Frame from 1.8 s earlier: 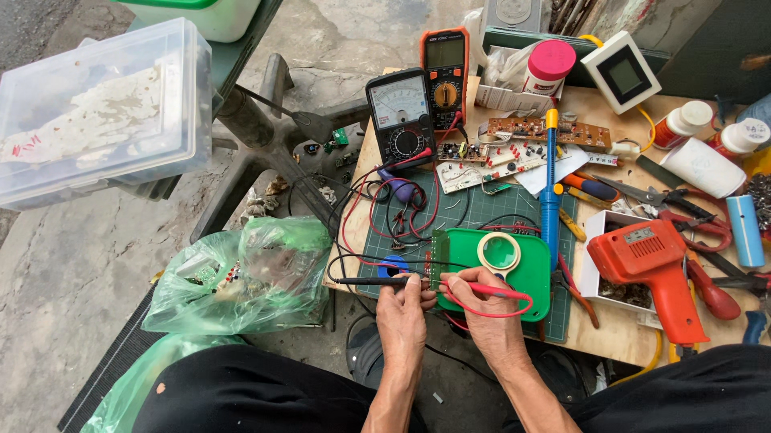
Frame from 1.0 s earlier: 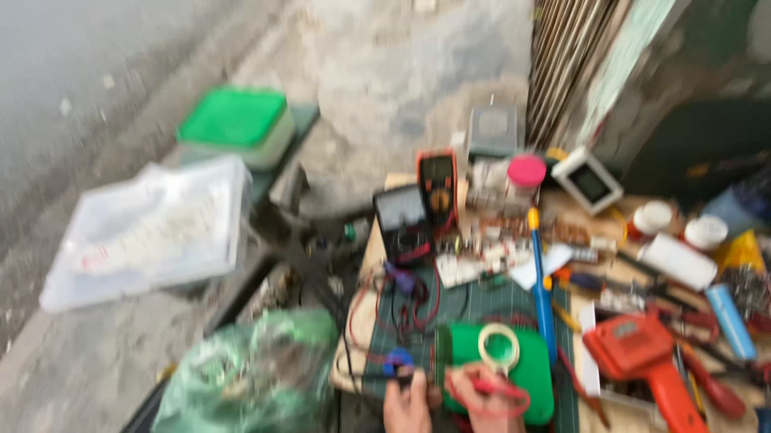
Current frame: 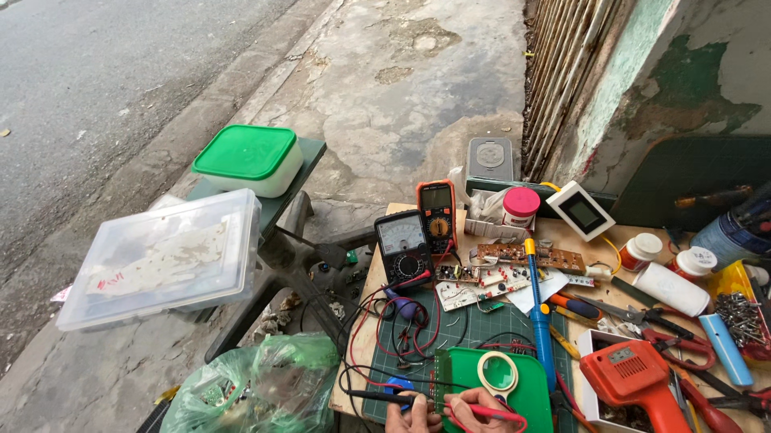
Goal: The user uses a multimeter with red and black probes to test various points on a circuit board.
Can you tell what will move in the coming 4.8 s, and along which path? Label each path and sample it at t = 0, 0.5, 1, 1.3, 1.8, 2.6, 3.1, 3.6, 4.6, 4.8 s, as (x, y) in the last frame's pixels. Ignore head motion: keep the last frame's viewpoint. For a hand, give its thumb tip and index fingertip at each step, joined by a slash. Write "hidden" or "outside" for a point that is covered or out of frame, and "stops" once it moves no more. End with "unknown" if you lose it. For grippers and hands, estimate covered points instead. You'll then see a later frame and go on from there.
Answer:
black multimeter probe: (385, 397) (389, 390) (389, 389) (383, 388) (397, 383) stops
red multimeter probe: (484, 410) (486, 409) (488, 412) (504, 412) (511, 382) hidden hidden (483, 362) stops
small green circuit board: (442, 379) (442, 379) (442, 379) (442, 379) (444, 379) (437, 350) (491, 369) (507, 335) (451, 372) (469, 392)
orange soldering gun: (636, 384) (636, 384) (636, 384) (636, 384) (636, 384) (636, 384) (636, 384) (639, 379) (734, 304) (746, 376)
left hand: (419, 395)/(419, 397) (420, 396)/(422, 399) (421, 395)/(423, 397) (410, 392)/(415, 394) (435, 404)/(423, 396) (416, 362)/(414, 353) (493, 350)/(493, 341) (522, 335)/(525, 319) (460, 365)/(452, 350) (479, 380)/(474, 368)
right hand: (454, 395)/(451, 400) (452, 401)/(452, 408) (451, 402)/(450, 406) (473, 400)/(468, 399) (494, 369)/(488, 357) (460, 355)/(455, 327) (510, 390)/(511, 393) (642, 401)/(676, 386) (682, 320)/(687, 332) (707, 401)/(709, 407)

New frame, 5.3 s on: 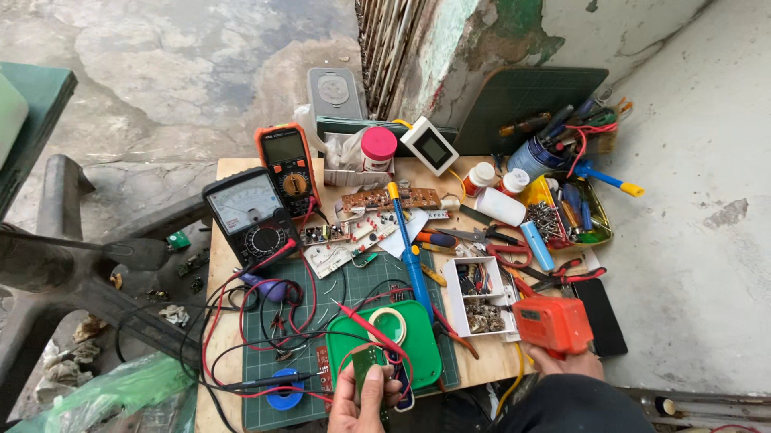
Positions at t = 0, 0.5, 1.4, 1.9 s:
small green circuit board: (367, 374) (367, 372) (338, 374) (319, 384)
orange soldering gun: (555, 328) (561, 331) (546, 263) (456, 337)
left hand: (374, 371)/(370, 354) (374, 365)/(370, 349) (342, 347)/(346, 343) (324, 358)/(329, 354)
right hand: (529, 343)/(539, 345) (534, 349)/(549, 336) (492, 287)/(494, 290) (418, 369)/(419, 381)

